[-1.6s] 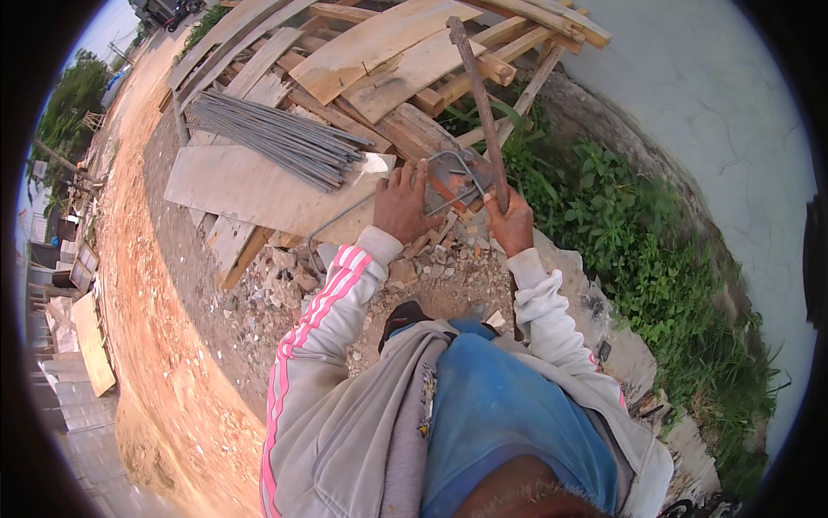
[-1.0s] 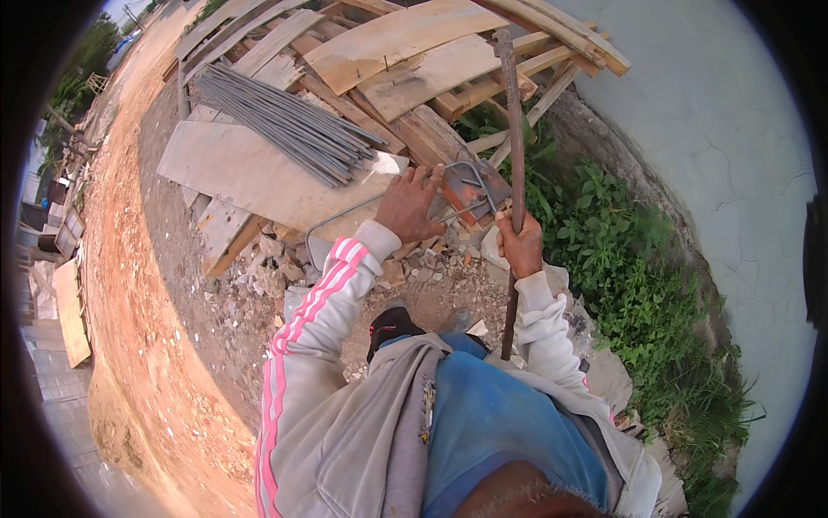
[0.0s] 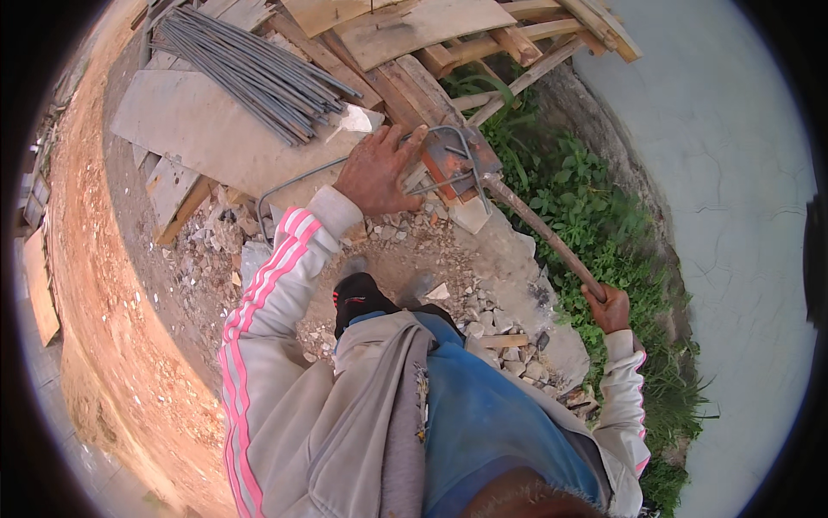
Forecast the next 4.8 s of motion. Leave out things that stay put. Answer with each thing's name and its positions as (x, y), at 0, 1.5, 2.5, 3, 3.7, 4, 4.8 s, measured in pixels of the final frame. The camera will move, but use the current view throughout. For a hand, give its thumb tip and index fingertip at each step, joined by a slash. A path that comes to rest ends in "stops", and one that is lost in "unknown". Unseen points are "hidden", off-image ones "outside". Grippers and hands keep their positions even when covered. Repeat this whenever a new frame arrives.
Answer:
rusty rebar bending bar: (552, 240) (571, 233) (480, 298) (470, 309) (404, 330) (390, 324) (324, 327)
bent rectangular rebar stirrup: (369, 188) (366, 184) (387, 176) (388, 168) (398, 178) (404, 200) (393, 202)
left hand: (414, 195)/(422, 126) (418, 197)/(422, 127) (454, 196)/(445, 131) (451, 193)/(439, 128) (452, 201)/(447, 130) (449, 213)/(453, 142) (445, 211)/(447, 139)
right hand: (585, 290)/(594, 297) (597, 250)/(602, 256) (446, 355)/(447, 368) (451, 388)/(446, 399) (333, 417)/(326, 425) (310, 407)/(302, 415) (255, 390)/(244, 394)

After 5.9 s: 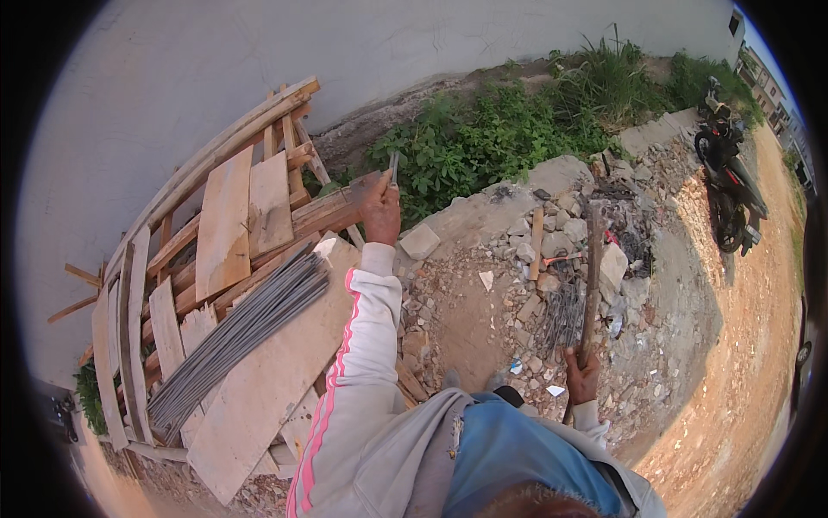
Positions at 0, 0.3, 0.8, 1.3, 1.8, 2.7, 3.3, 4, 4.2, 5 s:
rusty rebar bending bar: (590, 311) (586, 318) (522, 271) (575, 312) (542, 305) (535, 303) (555, 291) (611, 283) (629, 280) (655, 244)
bent rectangular rebar stirrup: (392, 214) (437, 270) (448, 310) (489, 320) (470, 334) (484, 328) (453, 296) (556, 306) (575, 301) (612, 293)
left hand: (392, 187)/(393, 177) (419, 217)/(426, 213) (427, 229)/(422, 237) (429, 254)/(427, 257) (459, 255)/(449, 267) (463, 286)/(444, 261) (421, 301)/(435, 311) (519, 302)/(528, 307) (554, 253)/(564, 253) (594, 198)/(598, 220)
right hand: (568, 351)/(570, 353) (557, 332)/(560, 332) (486, 283)/(479, 293) (534, 302)/(526, 313) (506, 305)/(498, 315) (501, 302)/(490, 308) (531, 298)/(533, 293) (603, 266)/(592, 254) (623, 257)/(607, 250) (643, 231)/(627, 234)

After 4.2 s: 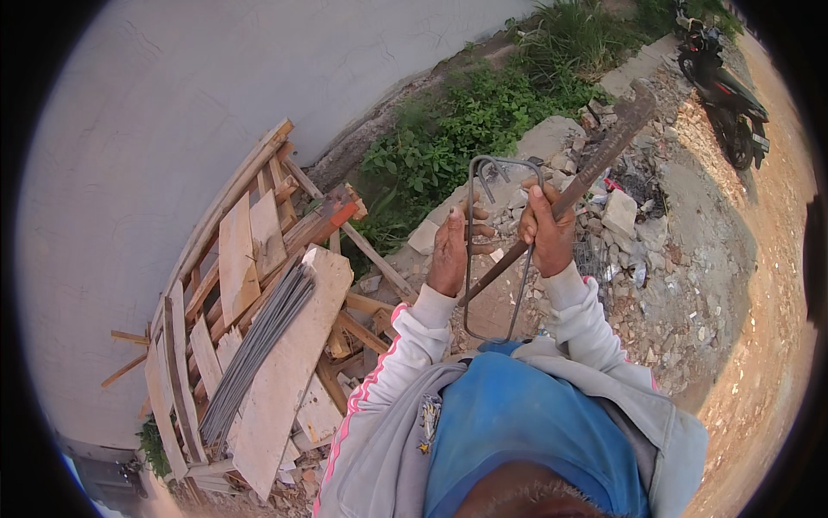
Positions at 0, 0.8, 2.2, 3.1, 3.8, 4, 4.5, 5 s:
rusty rebar bending bar: (556, 210) (629, 163) (582, 386) (591, 327) (421, 297) (406, 312) (319, 372) (224, 379)
bent rectangular rebar stirrup: (499, 246) (529, 227) (555, 266) hidden hidden hidden hidden hidden
left hand: (454, 206)/(481, 204) (466, 142)/(480, 160) (538, 209)/(541, 217) (469, 319)/(470, 322) (453, 270)/(469, 277) (445, 277)/(458, 288) (386, 296)/(387, 291) (201, 310)/(212, 294)
right hand: (535, 188)/(521, 187) (540, 153)/(530, 163) (574, 421)/(580, 425) (581, 335)/(587, 334) (507, 285)/(501, 259) (508, 274)/(505, 250) (437, 321)/(424, 290) (425, 309)/(414, 273)

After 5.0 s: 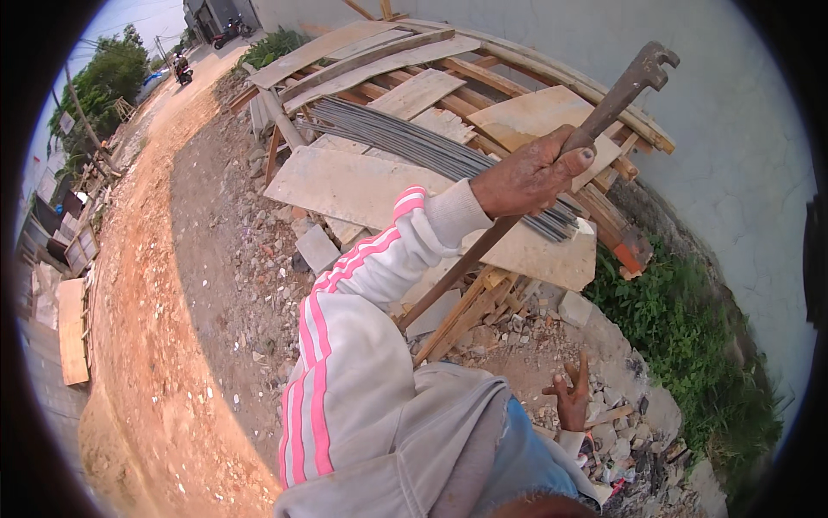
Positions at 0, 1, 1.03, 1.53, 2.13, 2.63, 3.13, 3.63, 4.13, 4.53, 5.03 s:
rusty rebar bending bar: (517, 212) (414, 182) (416, 183) (415, 192) (438, 203) stops
left hand: (593, 156)/(593, 156) (452, 214)/(460, 201) (453, 215)/(460, 201) (473, 225)/(477, 201) (589, 409)/(585, 397) (592, 413)/(615, 407) (567, 445)/(591, 440) (580, 435)/(613, 406) (547, 441)/(581, 426) (570, 407)/(583, 398) (559, 413)/(573, 408)
right hand: (555, 380)/(584, 356) (558, 383)/(565, 371) (558, 383)/(566, 370) (560, 382)/(570, 362) (550, 449)/(557, 413) (598, 442)/(617, 427) (580, 476)/(596, 460) (584, 435)/(594, 409) (554, 459)/(573, 437) (539, 426)/(546, 412) (533, 427)/(535, 422)

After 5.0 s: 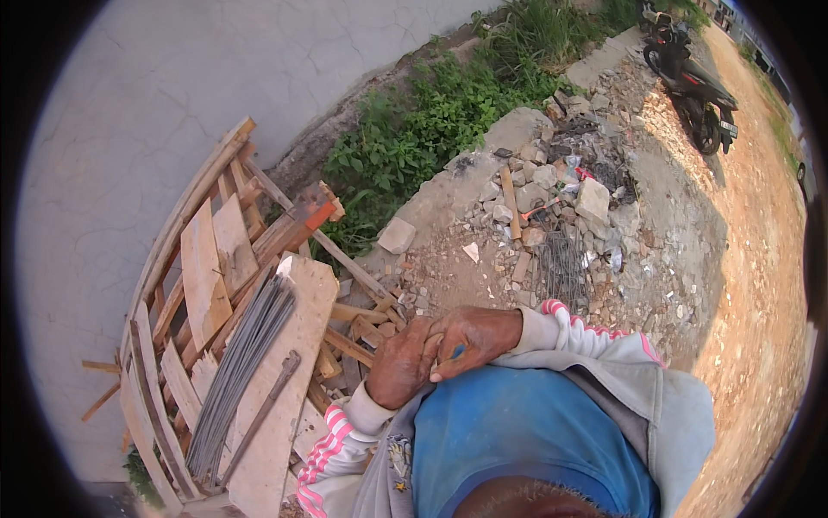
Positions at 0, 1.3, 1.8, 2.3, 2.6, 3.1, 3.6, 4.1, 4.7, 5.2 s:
left hand: (439, 343)/(435, 326) (426, 343)/(427, 321) (380, 275)/(397, 245) (423, 213)/(424, 203) (432, 200)/(430, 194) (459, 178)/(446, 177) (445, 162)/(448, 160) (428, 178)/(428, 180) (374, 237)/(375, 231) (264, 329)/(253, 336)
right hand: (444, 380)/(443, 372) (439, 377)/(421, 366) (463, 268)/(392, 231) (441, 225)/(398, 195) (447, 224)/(414, 193) (472, 156)/(432, 155) (467, 129)/(418, 153) (428, 186)/(398, 180) (435, 123)/(450, 138) (353, 271)/(320, 243)

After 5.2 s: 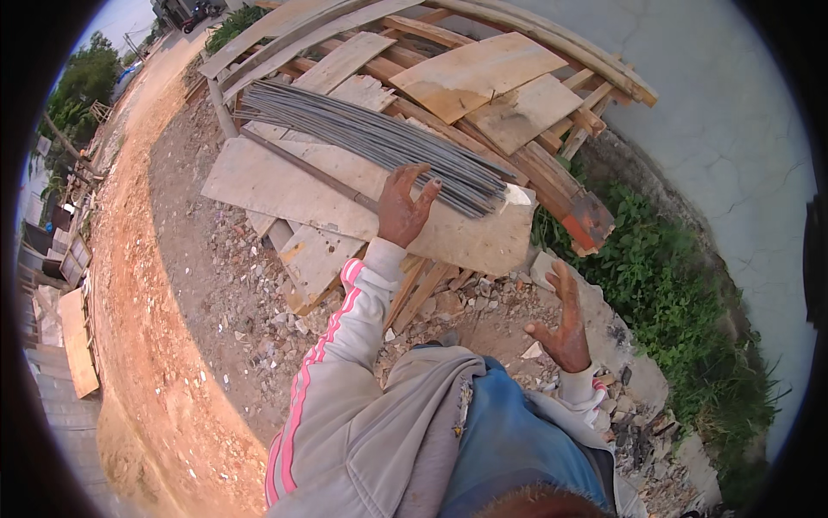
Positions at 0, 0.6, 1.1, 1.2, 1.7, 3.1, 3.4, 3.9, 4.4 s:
straight steel rod: hidden hidden hidden hidden (383, 126) (576, 147) (581, 167) (561, 167) (577, 185)
left hand: (439, 187)/(428, 169) (421, 187)/(408, 170) (417, 181)/(404, 165) (417, 183)/(403, 166) (417, 183)/(401, 165) (533, 266)/(538, 249) (571, 314)/(579, 299) (616, 286)/(614, 284) (619, 271)/(624, 278)
right hand: (526, 318)/(556, 265) (446, 181)/(468, 144) (439, 186)/(466, 145) (436, 190)/(462, 146) (456, 152)/(462, 153) (628, 295)/(628, 302) (632, 311)/(631, 319) (626, 287)/(626, 294) (627, 302)/(623, 300)

